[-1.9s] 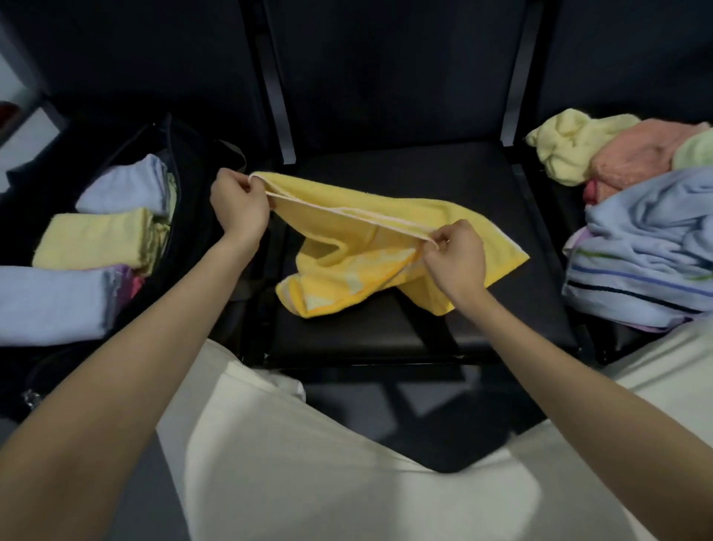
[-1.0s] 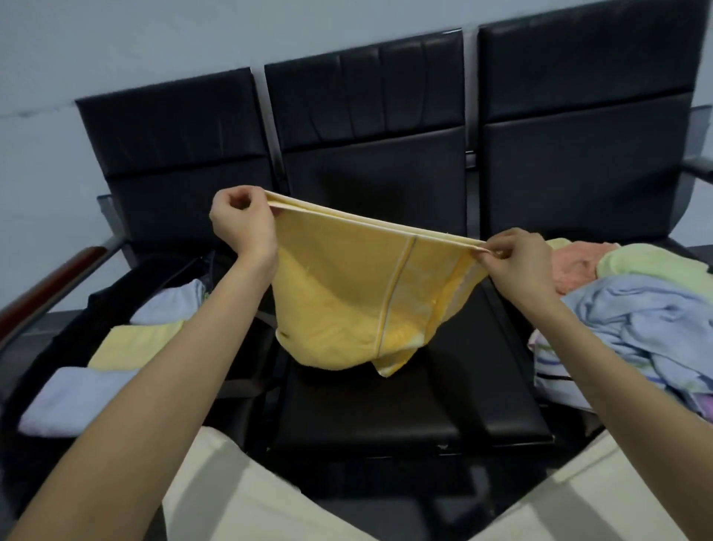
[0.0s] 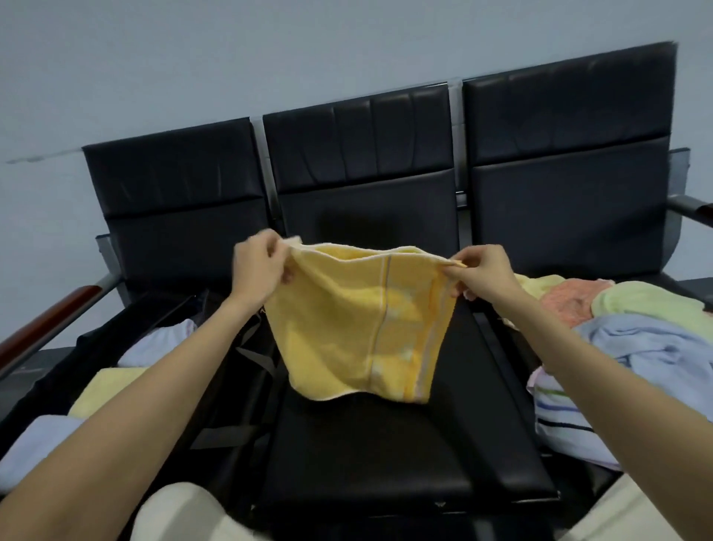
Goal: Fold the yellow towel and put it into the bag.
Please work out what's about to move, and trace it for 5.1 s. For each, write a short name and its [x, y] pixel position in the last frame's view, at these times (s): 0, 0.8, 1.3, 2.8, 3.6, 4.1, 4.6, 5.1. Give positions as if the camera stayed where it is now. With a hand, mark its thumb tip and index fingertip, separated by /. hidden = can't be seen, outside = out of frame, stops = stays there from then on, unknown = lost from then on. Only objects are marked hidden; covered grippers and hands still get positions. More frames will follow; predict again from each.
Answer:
yellow patterned towel: [362, 321] [382, 293] [391, 335] [396, 424] [401, 424] [390, 435] [393, 426] [395, 433]
left hand: [276, 240]/[282, 254] [281, 211]/[296, 212] [288, 343]/[303, 347] [454, 489]/[441, 487] [395, 492]/[363, 486] [351, 495]/[334, 501] [350, 479]/[328, 474] [362, 491]/[336, 509]
right hand: [446, 264]/[449, 269] [467, 224]/[471, 222] [466, 351]/[469, 349] [483, 380]/[494, 390] [425, 327]/[429, 330] [378, 354]/[383, 354] [422, 415]/[428, 403] [428, 488]/[448, 501]

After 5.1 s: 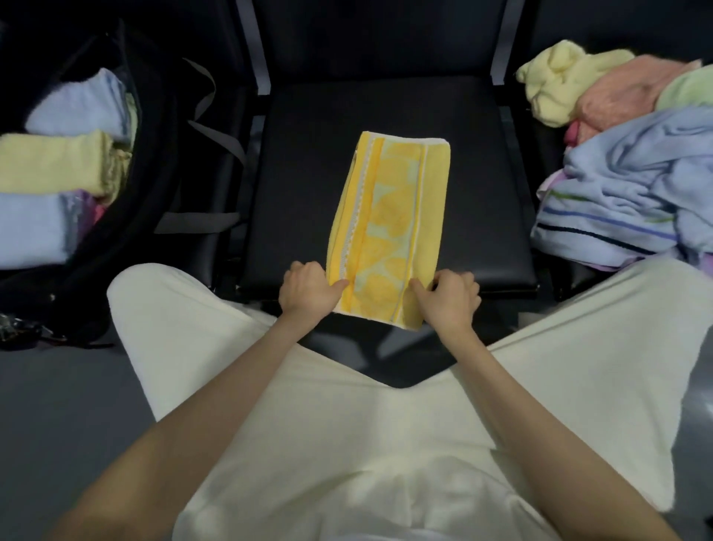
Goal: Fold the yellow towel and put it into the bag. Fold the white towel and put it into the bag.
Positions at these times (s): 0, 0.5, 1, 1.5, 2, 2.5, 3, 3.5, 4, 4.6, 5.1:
yellow patterned towel: [389, 229] [403, 221] [402, 203] [401, 201] [408, 245] [398, 233] [365, 222] [80, 159] outside [1, 147] [56, 141]
left hand: [349, 278]/[323, 291] [344, 258]/[342, 256] [361, 205]/[339, 204] [354, 259]/[361, 226] [356, 232]/[355, 225] [361, 241]/[320, 199] [331, 224]/[323, 232] [76, 165]/[61, 167] outside [68, 123]/[35, 93] [329, 144]/[317, 112]
right hand: [415, 278]/[432, 289] [445, 267]/[450, 261] [427, 212]/[441, 211] [450, 261]/[439, 229] [455, 226]/[466, 242] [431, 226]/[447, 216] [401, 216]/[417, 221] [163, 154]/[191, 149] [58, 121]/[76, 117] [127, 133]/[139, 97] [423, 147]/[448, 105]

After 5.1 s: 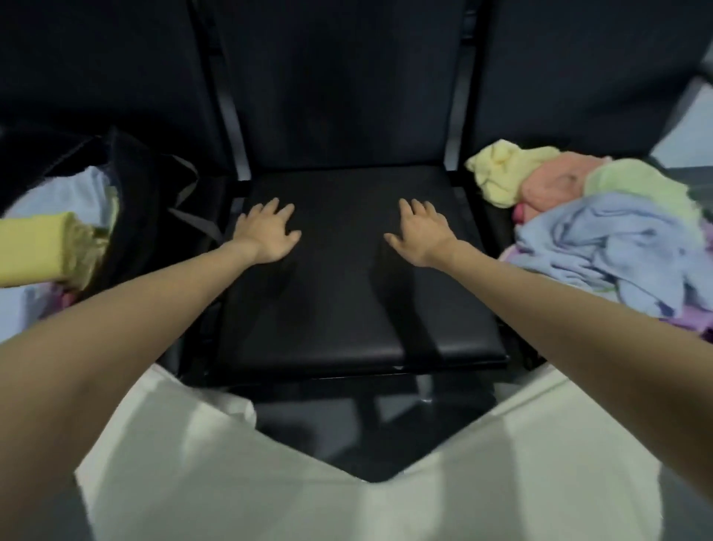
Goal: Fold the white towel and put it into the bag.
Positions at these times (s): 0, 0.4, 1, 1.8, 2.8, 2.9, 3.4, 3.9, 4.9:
white striped towel: [613, 248] [613, 248] [631, 252] [361, 243] [353, 267] [352, 267] [354, 266] [351, 271] [363, 274]
left hand: [300, 230]/[289, 202] [462, 260]/[461, 224] [547, 257]/[540, 258] [257, 191]/[264, 205] [331, 239]/[331, 237] [310, 232]/[310, 231] [283, 234]/[285, 234] [283, 262]/[289, 261] [317, 266]/[308, 267]
right hand: [386, 232]/[406, 196] [570, 264]/[597, 233] [627, 264]/[631, 270] [435, 180]/[434, 186] [373, 255]/[376, 226] [375, 276]/[380, 254] [397, 322]/[387, 299] [374, 330]/[375, 331] [408, 297]/[406, 302]

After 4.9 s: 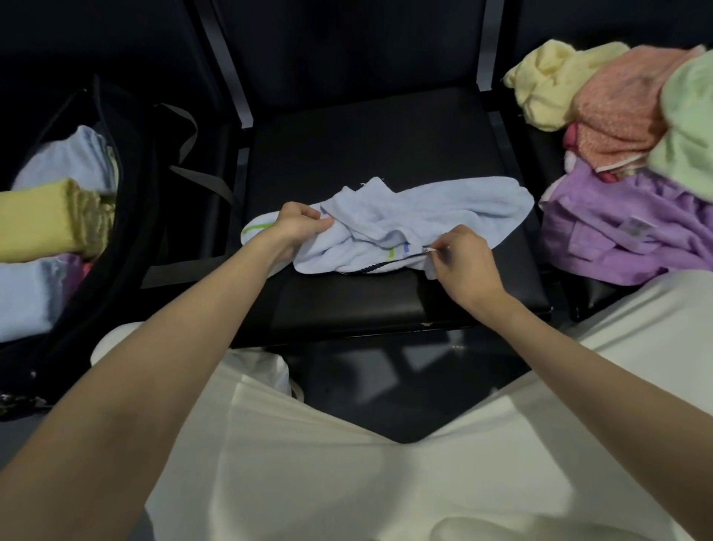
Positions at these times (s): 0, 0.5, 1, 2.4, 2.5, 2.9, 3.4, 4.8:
white striped towel: [384, 225] [374, 216] [353, 137] [368, 112] [374, 159] [374, 233] [365, 227] [377, 227]
left hand: [333, 219]/[323, 220] [245, 156]/[248, 151] outside [189, 95]/[215, 95] [217, 169]/[237, 174] [257, 304]/[263, 315] [413, 316]/[403, 295] [413, 295]/[399, 297]
right hand: [437, 248]/[435, 254] [513, 161]/[508, 158] outside [531, 89]/[520, 72] [501, 169]/[494, 164] [456, 286]/[451, 285] [451, 281]/[453, 276] [465, 155]/[473, 153]

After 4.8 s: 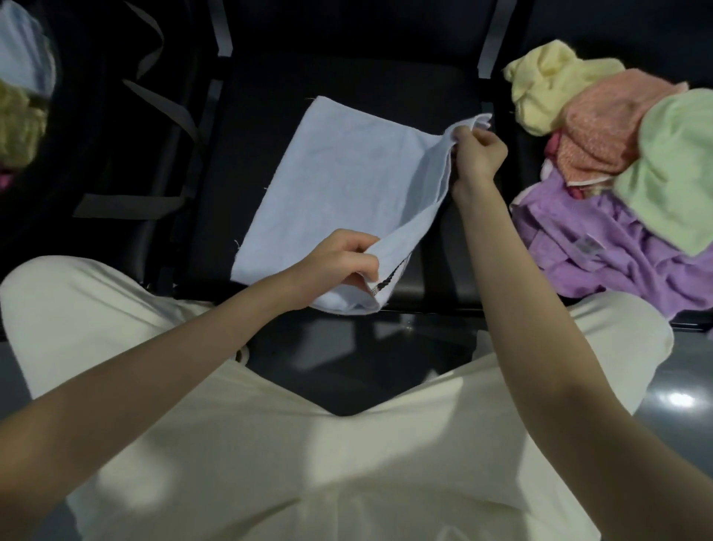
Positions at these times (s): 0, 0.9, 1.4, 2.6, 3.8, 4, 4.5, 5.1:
white striped towel: [351, 199] [325, 207] [323, 202] [326, 202] [324, 249] [332, 235] [333, 234] [195, 167]
left hand: [375, 276]/[360, 275] [247, 256]/[226, 269] [255, 253]/[231, 255] [267, 212]/[273, 219] [268, 239]/[270, 233] [280, 203]/[271, 179] [290, 227]/[271, 231] [111, 148]/[103, 151]
right hand: [453, 141]/[461, 141] [300, 130]/[305, 131] [334, 272]/[366, 254] [361, 221]/[357, 219] [376, 242]/[384, 257] [381, 215]/[380, 225] [364, 231]/[390, 234] [207, 142]/[235, 151]

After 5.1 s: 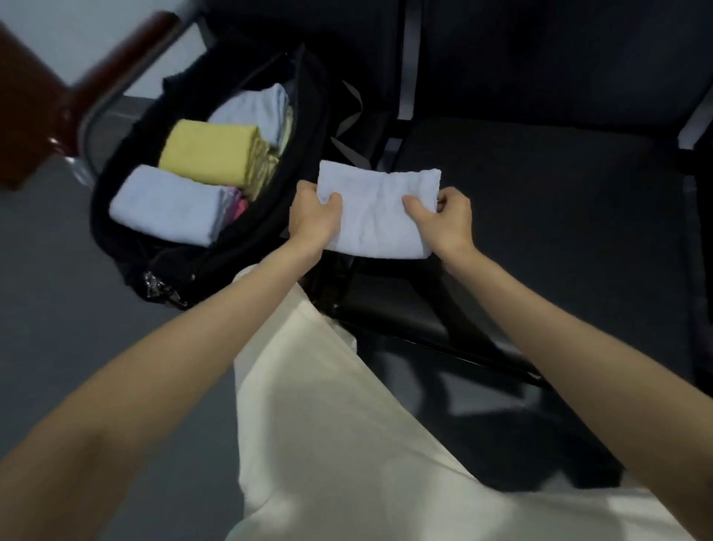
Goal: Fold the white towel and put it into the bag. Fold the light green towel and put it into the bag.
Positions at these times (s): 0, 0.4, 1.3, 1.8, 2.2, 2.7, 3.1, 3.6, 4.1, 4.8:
white striped towel: [377, 212] [276, 129] [253, 104] stops
light green towel: outside outside outside outside outside outside outside outside [644, 281] [570, 264]
left hand: [331, 192]/[324, 194] [233, 109]/[225, 108] [225, 86]/[205, 68] [344, 118]/[331, 85] [582, 179]/[586, 132] outside outside outside [490, 200]/[491, 205] [416, 213]/[413, 196]
right hand: [405, 195]/[423, 204] [303, 125]/[311, 122] [258, 109]/[275, 86] [417, 131]/[434, 90] [702, 243]/outside outside outside outside [573, 248]/[587, 237] [616, 337]/[610, 308]

